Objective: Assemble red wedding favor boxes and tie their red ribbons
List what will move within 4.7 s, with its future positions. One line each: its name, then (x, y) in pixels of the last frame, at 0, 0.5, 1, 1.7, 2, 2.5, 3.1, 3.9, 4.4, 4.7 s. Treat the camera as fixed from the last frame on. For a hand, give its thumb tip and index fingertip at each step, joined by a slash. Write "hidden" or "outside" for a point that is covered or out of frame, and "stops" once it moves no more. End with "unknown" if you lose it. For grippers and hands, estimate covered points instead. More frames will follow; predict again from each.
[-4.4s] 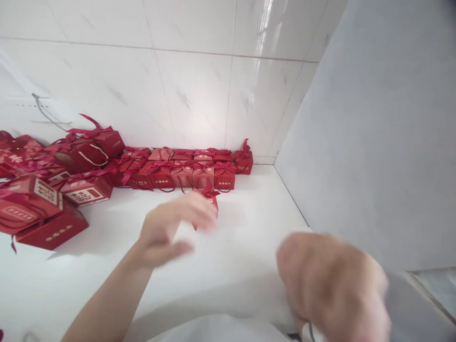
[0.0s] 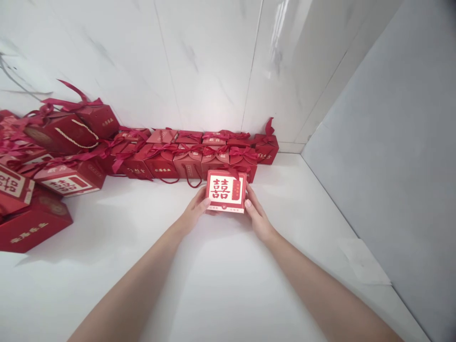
small red favor box with ribbon bow: (227, 191) (227, 193) (232, 192) (223, 191) (225, 189) (225, 188) (225, 188) (232, 199) (225, 197) (224, 198)
right hand: (245, 200)/(244, 180) (246, 195)/(240, 184) (254, 195)/(238, 186) (238, 208)/(244, 180) (241, 203)/(242, 183) (241, 202)/(240, 185) (241, 202)/(240, 186) (248, 200)/(240, 187) (245, 201)/(245, 179) (244, 201)/(234, 187)

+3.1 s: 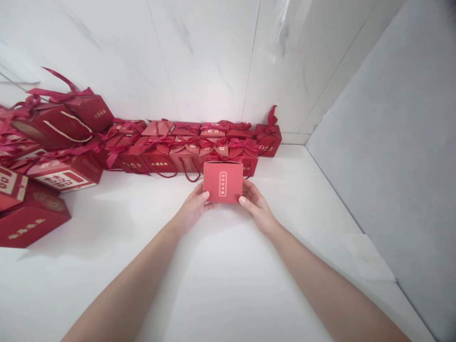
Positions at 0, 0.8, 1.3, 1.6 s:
small red favor box with ribbon bow: (223, 182) (230, 194) (223, 192) (222, 192)

